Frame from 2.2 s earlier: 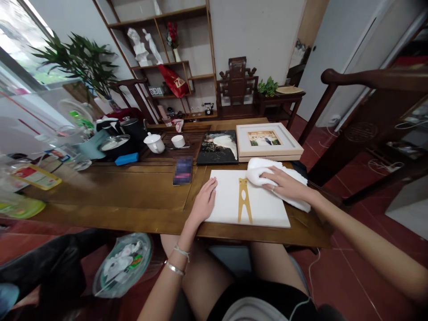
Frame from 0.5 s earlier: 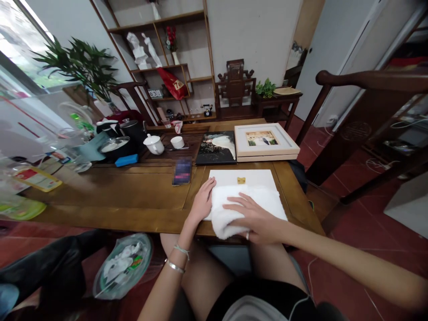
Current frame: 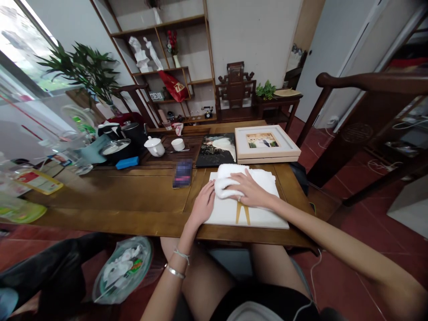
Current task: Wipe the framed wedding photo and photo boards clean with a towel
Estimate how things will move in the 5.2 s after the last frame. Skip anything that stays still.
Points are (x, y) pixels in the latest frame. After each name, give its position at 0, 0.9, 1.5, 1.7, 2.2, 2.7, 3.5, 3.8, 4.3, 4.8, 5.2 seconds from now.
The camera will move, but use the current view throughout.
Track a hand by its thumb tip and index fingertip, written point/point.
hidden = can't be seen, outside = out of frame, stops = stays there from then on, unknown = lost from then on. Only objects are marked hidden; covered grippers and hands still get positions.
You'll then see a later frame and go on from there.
white towel: (241, 183) (244, 219) (244, 214) (242, 196) (242, 204) (242, 187) (242, 208) (237, 186) (252, 181) (261, 211) (243, 195)
right hand: (231, 197)/(225, 192) (245, 246)/(229, 241) (235, 237)/(225, 231) (233, 212)/(224, 208) (233, 223)/(226, 217) (229, 202)/(223, 195) (231, 229)/(222, 224) (222, 191)/(219, 185) (238, 181)/(233, 175) (254, 231)/(244, 228) (231, 213)/(223, 208)

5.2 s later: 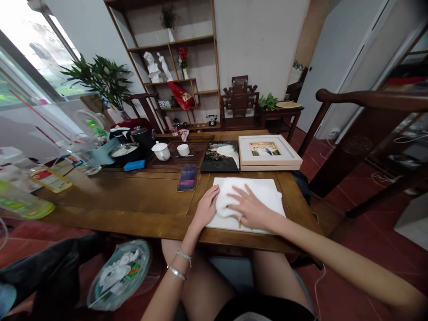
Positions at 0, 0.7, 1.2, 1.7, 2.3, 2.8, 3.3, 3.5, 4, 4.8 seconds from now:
white towel: (246, 200) (247, 218) (247, 188) (251, 190) (273, 213) (272, 220) (252, 189) (248, 219) (250, 187) (251, 187)
right hand: (235, 216)/(226, 211) (237, 241)/(225, 235) (236, 201)/(229, 196) (242, 200)/(237, 194) (285, 242)/(261, 234) (270, 240)/(248, 227) (249, 203)/(232, 193) (251, 238)/(231, 232) (244, 194)/(236, 187) (255, 201)/(240, 191)

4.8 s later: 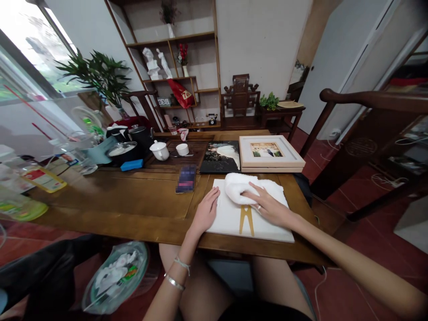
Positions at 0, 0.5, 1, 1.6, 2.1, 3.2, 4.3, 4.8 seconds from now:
white towel: (253, 191) (247, 190) (247, 202) (248, 204) (248, 190) (282, 214) (265, 198) (252, 221)
right hand: (257, 205)/(241, 195) (245, 201)/(231, 195) (240, 218)/(229, 211) (237, 212)/(230, 204) (236, 193)/(230, 184) (280, 237)/(262, 230) (254, 204)/(242, 198) (249, 239)/(230, 234)

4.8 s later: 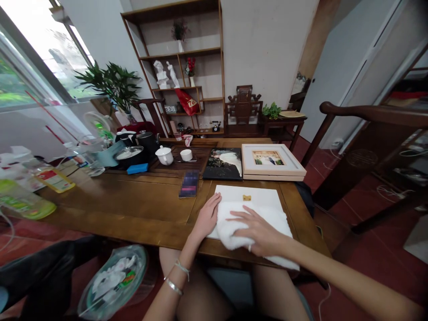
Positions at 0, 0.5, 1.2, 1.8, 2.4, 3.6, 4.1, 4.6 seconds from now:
white towel: (253, 228) (249, 222) (251, 228) (258, 196) (281, 218) (249, 237) (248, 226) (238, 193)
right hand: (250, 246)/(231, 240) (245, 243)/(228, 236) (245, 248)/(227, 240) (244, 197)/(238, 191) (280, 229)/(264, 222) (240, 261)/(224, 250) (232, 248)/(221, 238) (227, 198)/(223, 196)

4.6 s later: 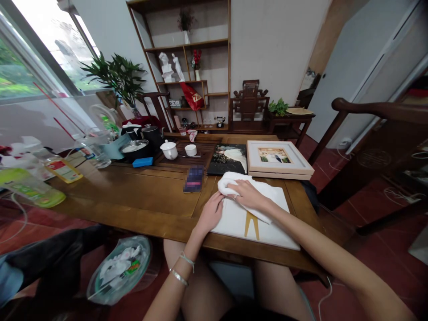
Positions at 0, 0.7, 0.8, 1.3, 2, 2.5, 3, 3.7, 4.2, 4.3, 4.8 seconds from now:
white towel: (243, 190) (290, 233) (293, 246) (286, 207) (286, 213) (262, 200) (256, 227) (254, 224) (250, 197) (249, 210) (251, 196)
right hand: (233, 194)/(228, 192) (292, 253)/(266, 238) (301, 267)/(271, 256) (284, 218)/(263, 206) (278, 226)/(258, 211) (254, 208)/(240, 200) (255, 251)/(235, 242) (247, 248)/(232, 239) (241, 212)/(233, 205) (242, 230)/(232, 222) (241, 209)/(232, 201)

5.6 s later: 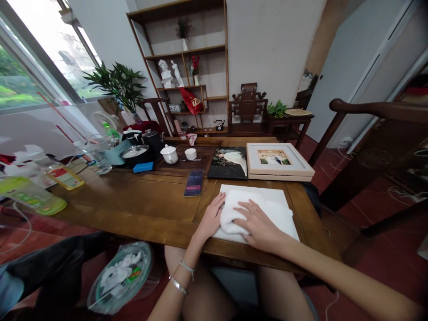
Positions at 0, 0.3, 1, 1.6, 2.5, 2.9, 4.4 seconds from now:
white towel: (254, 215) (256, 219) (261, 195) (287, 218) (276, 198) (257, 236) (254, 235)
right hand: (246, 234)/(233, 225) (248, 237)/(235, 230) (251, 199)/(244, 196) (284, 231)/(272, 225) (262, 201)/(257, 198) (251, 264)/(234, 255) (242, 264)/(229, 253)

